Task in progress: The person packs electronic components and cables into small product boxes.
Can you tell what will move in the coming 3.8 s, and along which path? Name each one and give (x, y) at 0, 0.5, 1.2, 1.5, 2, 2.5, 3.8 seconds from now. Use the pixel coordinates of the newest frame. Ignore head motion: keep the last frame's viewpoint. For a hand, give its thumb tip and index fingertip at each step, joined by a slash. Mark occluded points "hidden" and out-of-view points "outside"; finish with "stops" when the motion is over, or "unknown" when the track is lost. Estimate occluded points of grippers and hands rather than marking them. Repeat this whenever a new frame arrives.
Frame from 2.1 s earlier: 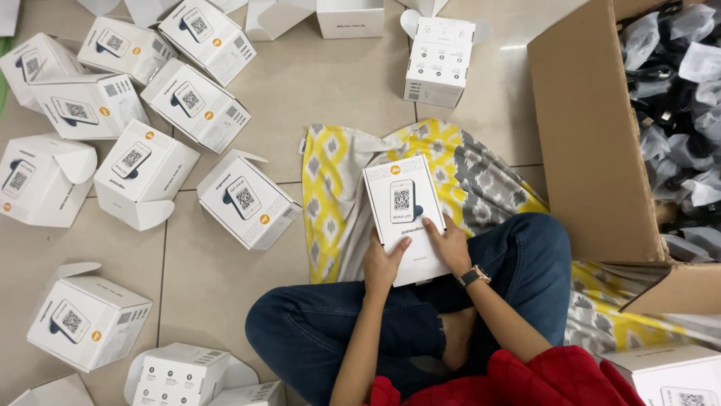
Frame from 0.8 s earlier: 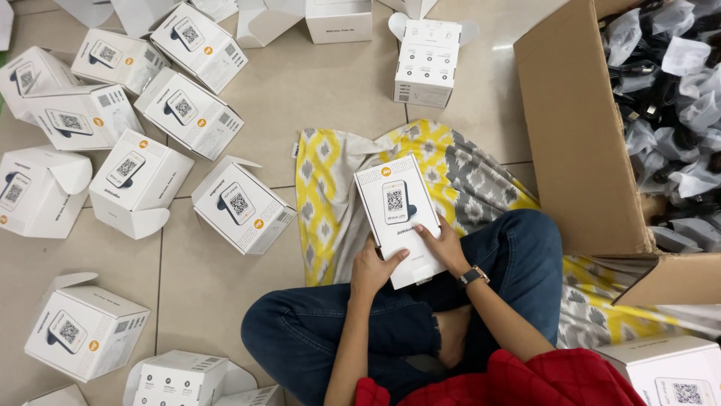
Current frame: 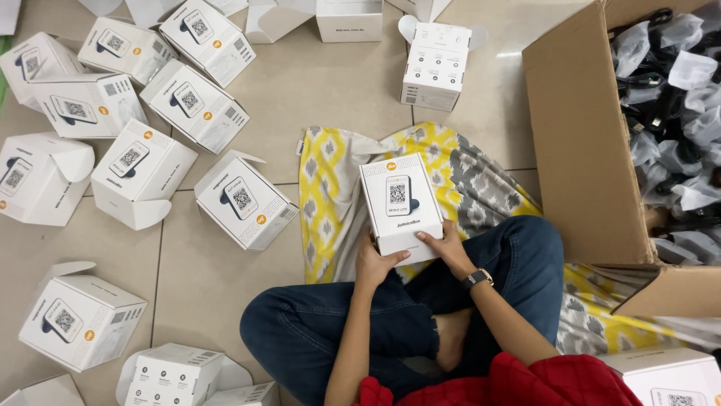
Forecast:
white product box with QR code picture: (400, 206) (397, 203) (387, 202) (471, 210) (690, 392) (672, 380) (672, 380)
white product box with QR code picture: (246, 202) (246, 202) (246, 202) (246, 202) (246, 202) (246, 202) (305, 212)
left hand: (410, 254)/(377, 224) (397, 249)/(369, 230) (388, 237)/(380, 230) (482, 262)/(458, 219) (653, 395)/(638, 348) (608, 322)/(610, 301) (265, 199)/(232, 207)
right hand: (420, 232)/(431, 220) (415, 243)/(434, 223) (433, 230)/(444, 213) (550, 266)/(576, 228) outside (643, 324)/(669, 306) (367, 268)/(372, 236)

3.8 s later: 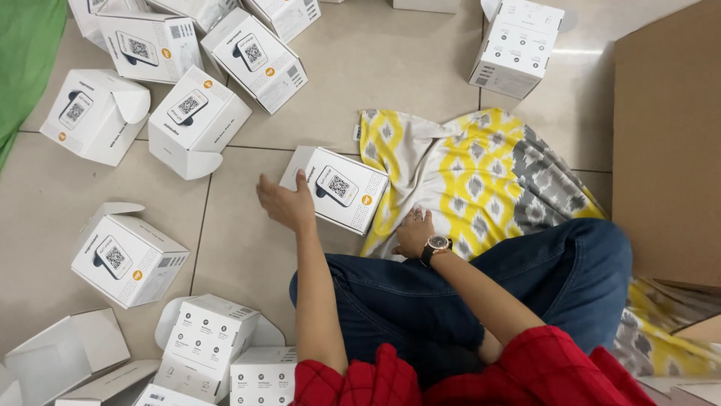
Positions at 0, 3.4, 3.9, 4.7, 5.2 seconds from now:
white product box with QR code picture: (336, 189) (456, 179) (456, 181) (449, 183) (443, 191)
left hand: (301, 173)/(267, 177) (425, 218)/(433, 218) (450, 207)/(454, 202) (484, 149)/(459, 120) (458, 202)/(446, 160)
right hand: (394, 255)/(401, 222) outside (449, 259)/(453, 250) (443, 243)/(445, 229) (442, 243)/(446, 231)

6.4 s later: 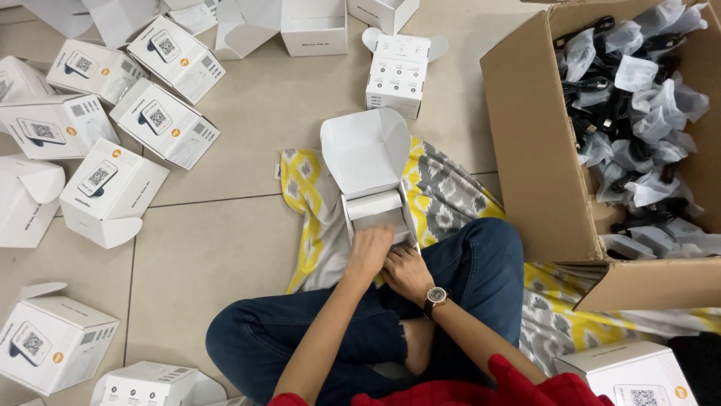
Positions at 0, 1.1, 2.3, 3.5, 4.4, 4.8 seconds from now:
power adapter in translucent bag: hidden hidden hidden (544, 163) (336, 242) (332, 245)
coiled black USB cable: hidden hidden hidden hidden (521, 138) (354, 228)
left hand: (385, 240)/(385, 231) (383, 240)/(383, 238) (613, 223)/(605, 212) (540, 164)/(533, 149) (327, 237)/(336, 222) (322, 243)/(328, 231)
right hand: (383, 271)/(386, 262) (383, 269)/(386, 259) (563, 173)/(571, 144) (557, 176)/(561, 176) (527, 161)/(535, 149) (372, 224)/(372, 206)

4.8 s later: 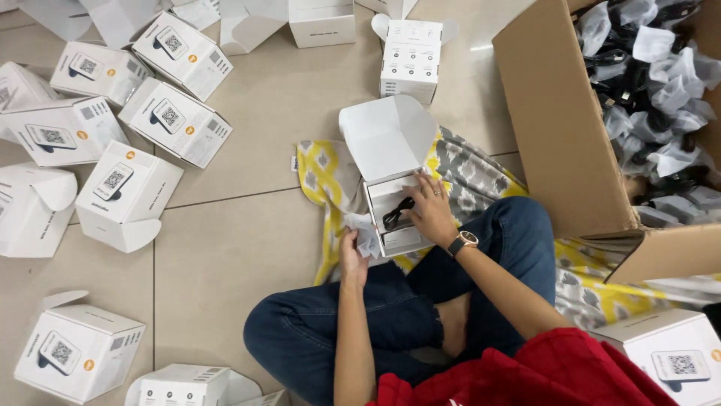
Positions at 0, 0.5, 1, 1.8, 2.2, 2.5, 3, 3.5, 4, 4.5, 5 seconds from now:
power adapter in translucent bag: (362, 233) (382, 226) (387, 227) (390, 231) (390, 229) (387, 220) (384, 220) (395, 236) (392, 227) (397, 213) (404, 209)
left hand: (352, 232)/(356, 220) (379, 229)/(365, 208) (398, 242)/(362, 209) (375, 228)/(372, 223) (354, 226)/(371, 219) (372, 229)/(379, 225) (382, 231)/(379, 223) (378, 228)/(377, 224) (383, 238)/(374, 221) (407, 220)/(386, 207) (407, 222)/(396, 199)
right hand: (405, 210)/(404, 192) (391, 241)/(395, 224) (400, 237)/(401, 218) (401, 221)/(394, 221) (399, 230)/(392, 215) (399, 230)/(394, 207) (394, 232)/(392, 208) (399, 228)/(396, 229) (396, 244)/(391, 224) (409, 208)/(406, 196) (413, 217)/(411, 204)

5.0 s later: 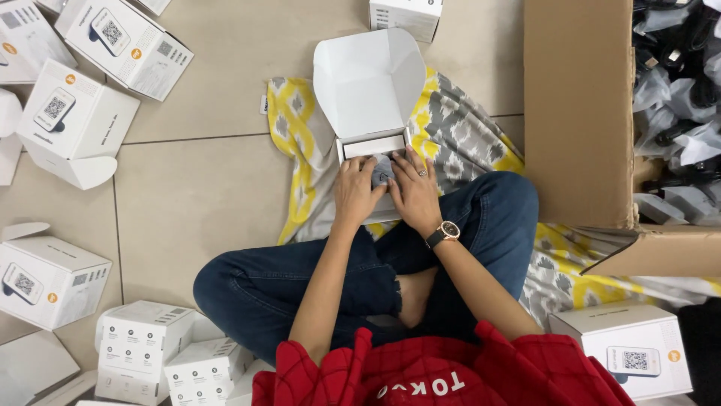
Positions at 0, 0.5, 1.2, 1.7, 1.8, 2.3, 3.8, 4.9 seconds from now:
left hand: (385, 185)/(374, 159) (374, 184)/(374, 154) (374, 182)/(371, 158) (375, 184)/(371, 158) (377, 186)/(370, 161) (376, 187)/(372, 159) (374, 174)/(377, 155) (374, 196)/(371, 190)

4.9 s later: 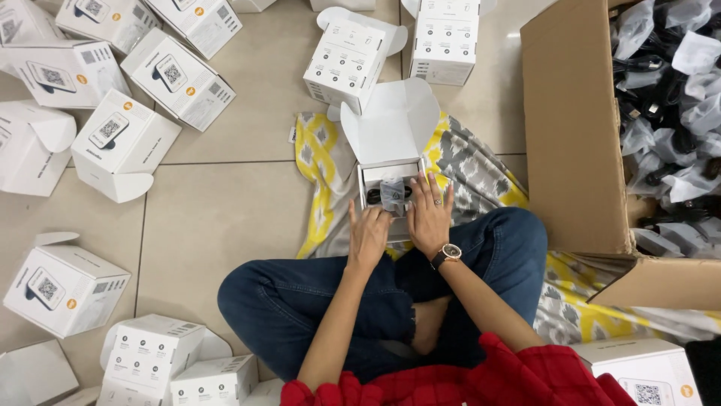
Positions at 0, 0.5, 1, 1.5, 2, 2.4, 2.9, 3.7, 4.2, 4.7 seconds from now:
white product box with QR code picture: (392, 195) (393, 196) (392, 197) (396, 203) (401, 217) (405, 212) (412, 206) (408, 212) (398, 192) (397, 196)
left hand: (391, 220)/(388, 214) (391, 178)/(382, 172) (391, 204)/(389, 181) (385, 171)/(359, 148) (387, 195)/(362, 165) (397, 225)/(369, 194) (394, 234)/(386, 220) (372, 258)/(374, 244) (393, 202)/(367, 176) (384, 208)/(367, 210)
right hand: (411, 206)/(413, 182) (405, 211)/(400, 190) (406, 213)/(422, 179) (408, 216)/(422, 182) (416, 231)/(430, 195) (418, 229)/(433, 193) (435, 224)/(454, 212) (437, 256)/(433, 242) (413, 197)/(434, 165) (415, 208)/(421, 208)

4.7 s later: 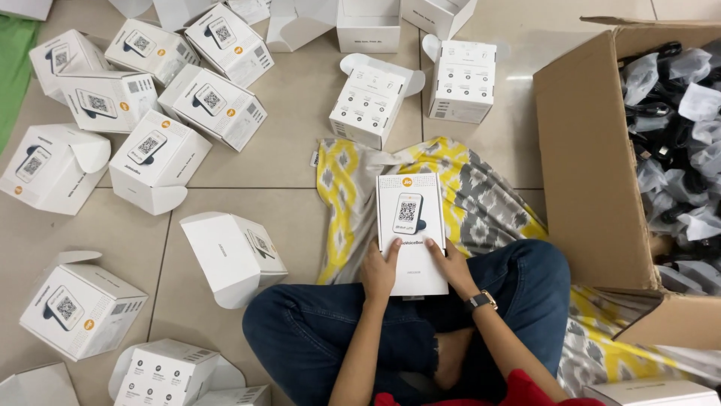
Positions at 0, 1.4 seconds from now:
left hand: (400, 240)/(381, 241) (378, 236)/(369, 232)
right hand: (429, 240)/(434, 241) (411, 263)/(428, 237)

